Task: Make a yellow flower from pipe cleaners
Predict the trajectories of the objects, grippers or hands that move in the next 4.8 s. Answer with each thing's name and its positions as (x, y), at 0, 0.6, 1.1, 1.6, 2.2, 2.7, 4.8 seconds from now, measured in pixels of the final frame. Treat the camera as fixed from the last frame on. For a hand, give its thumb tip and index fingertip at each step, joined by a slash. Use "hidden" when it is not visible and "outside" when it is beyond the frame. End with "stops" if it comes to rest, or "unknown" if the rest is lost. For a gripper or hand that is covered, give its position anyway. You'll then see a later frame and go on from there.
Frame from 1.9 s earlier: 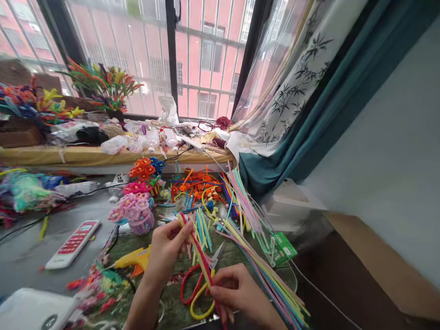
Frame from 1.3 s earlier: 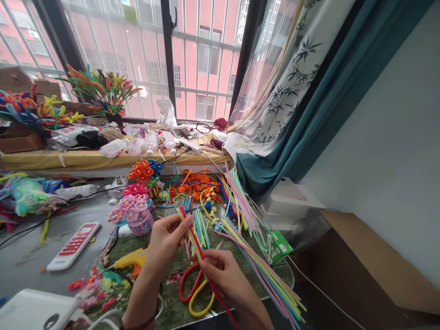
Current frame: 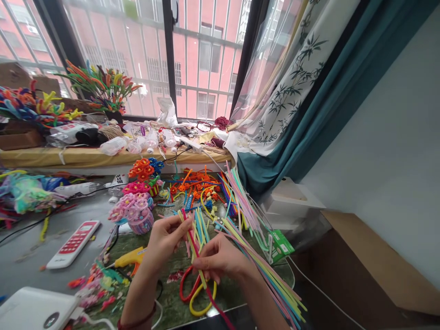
red pipe cleaner: (206, 284) (205, 269) (203, 253) (203, 255) (224, 260) (237, 255) (210, 238)
red and yellow scissors: (199, 287) (199, 287) (199, 287) (199, 287) (199, 287) (209, 268) (198, 274)
short yellow pipe cleaner: (193, 250) (188, 241) (181, 236) (181, 238) (187, 242) (194, 240) (194, 240)
left hand: (195, 220)/(185, 238) (185, 215)/(179, 230) (172, 219)/(173, 230) (171, 221)/(171, 234) (180, 220)/(180, 233) (199, 282)/(204, 276) (208, 280)/(196, 296)
right hand: (190, 263)/(193, 275) (198, 272)/(198, 283) (204, 258)/(202, 269) (206, 258)/(205, 270) (224, 264)/(222, 277) (240, 262)/(236, 274) (214, 240)/(215, 256)

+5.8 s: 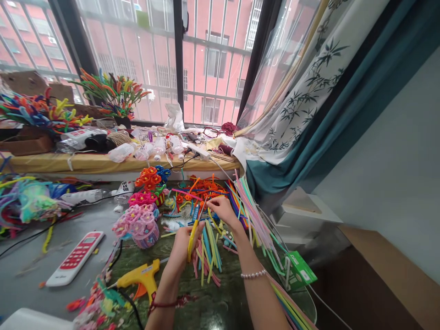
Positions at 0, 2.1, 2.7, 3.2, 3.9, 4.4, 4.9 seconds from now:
red pipe cleaner: (205, 201) (142, 253) stops
red and yellow scissors: (195, 229) hidden hidden (211, 309) stops
small bunch of yellow pipe cleaners: hidden hidden hidden hidden (208, 259) (209, 270) (199, 272)
right hand: (204, 203)/(204, 199) (149, 246)/(151, 244) (207, 252)/(201, 251) (208, 269)/(210, 269) (211, 263)/(206, 268) (209, 261)/(203, 277) (202, 283)/(207, 305)

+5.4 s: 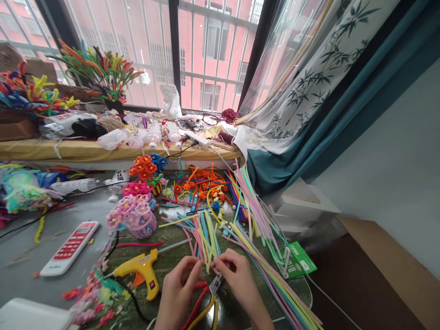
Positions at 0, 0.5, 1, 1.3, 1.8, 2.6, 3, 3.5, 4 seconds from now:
small bunch of yellow pipe cleaners: (209, 257) (221, 256) (220, 252) (215, 254) (212, 261) (212, 282) stops
left hand: (204, 263)/(203, 271) (202, 250)/(202, 257) (201, 250)/(202, 262) (205, 251)/(205, 262) (213, 257)/(207, 274) (218, 256)/(214, 272) (219, 256)/(213, 273) (215, 259)/(207, 278) (216, 259)/(208, 276)
right hand: (212, 258)/(210, 272) (215, 252)/(215, 268) (214, 250)/(211, 266) (212, 252)/(209, 271) (215, 254)/(216, 277) (209, 274)/(214, 292) (208, 270)/(207, 284) (205, 279)/(208, 292) (206, 283)/(209, 296)

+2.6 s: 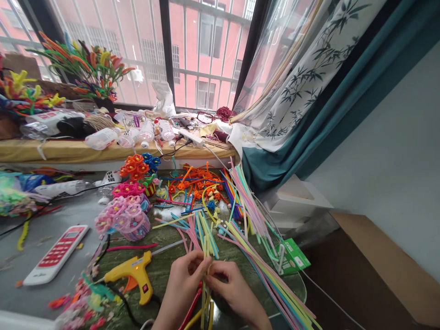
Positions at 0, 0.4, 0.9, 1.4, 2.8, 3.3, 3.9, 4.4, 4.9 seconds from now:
small bunch of yellow pipe cleaners: (206, 284) (207, 288) (208, 286) (207, 286) (206, 288) (205, 288) (200, 276) (212, 286) (213, 285)
left hand: (212, 257)/(208, 273) (213, 257)/(207, 274) (209, 260)/(201, 280) (210, 260)/(201, 277) (208, 259)/(199, 285) (208, 261)/(200, 277) (203, 263)/(197, 279) (198, 287)/(209, 267) (198, 281)/(207, 263)
right hand: (202, 276)/(208, 294) (202, 272)/(202, 286) (199, 281)/(203, 294) (200, 285)/(203, 298) (198, 288)/(210, 306) (200, 287)/(205, 306) (197, 292)/(202, 306) (200, 281)/(205, 299) (205, 279)/(212, 297)

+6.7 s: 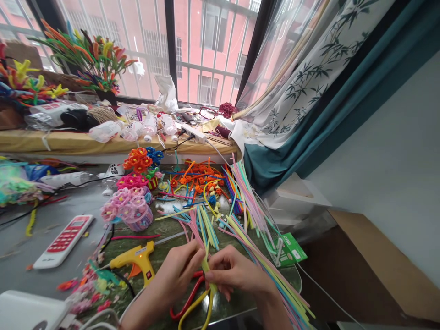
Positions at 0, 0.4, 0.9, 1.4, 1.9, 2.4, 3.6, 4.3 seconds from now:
small bunch of yellow pipe cleaners: (208, 270) (205, 271) (206, 261) (204, 263) (204, 269) (203, 270) (202, 272) (205, 267)
left hand: (204, 249)/(196, 270) (203, 253)/(200, 269) (203, 258)/(195, 277) (207, 261)/(207, 267) (208, 259)/(206, 264) (204, 258)/(201, 268) (210, 262)/(205, 285) (210, 269)/(207, 270)
right hand: (204, 277)/(209, 290) (201, 283)/(212, 292) (201, 276)/(212, 289) (199, 280)/(210, 294) (201, 288)/(208, 299) (200, 288)/(203, 300) (198, 296)/(207, 311) (197, 287)/(213, 307)

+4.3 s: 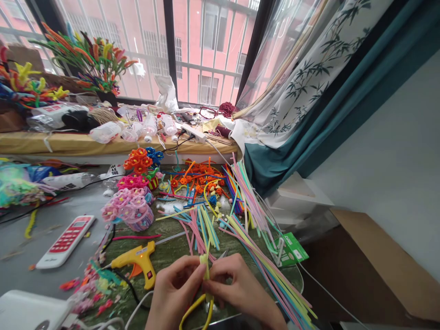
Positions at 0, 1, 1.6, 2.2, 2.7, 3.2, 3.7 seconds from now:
small bunch of yellow pipe cleaners: (205, 267) (210, 276) (226, 272) (213, 239) (212, 236) stops
single yellow pipe cleaner: hidden (210, 243) (210, 243) (202, 235) (187, 234) (205, 263) (185, 258)
left hand: (210, 269)/(207, 270) (212, 265)/(210, 275) (206, 253)/(208, 258) (193, 253)/(194, 265) (179, 260)/(177, 264) (199, 276)/(198, 269) (186, 253)/(185, 255)
right hand: (197, 287)/(213, 307) (201, 296)/(208, 310) (220, 274)/(219, 291) (209, 243)/(214, 257) (213, 233)/(212, 239) (194, 275)/(197, 294) (206, 277)/(203, 285)

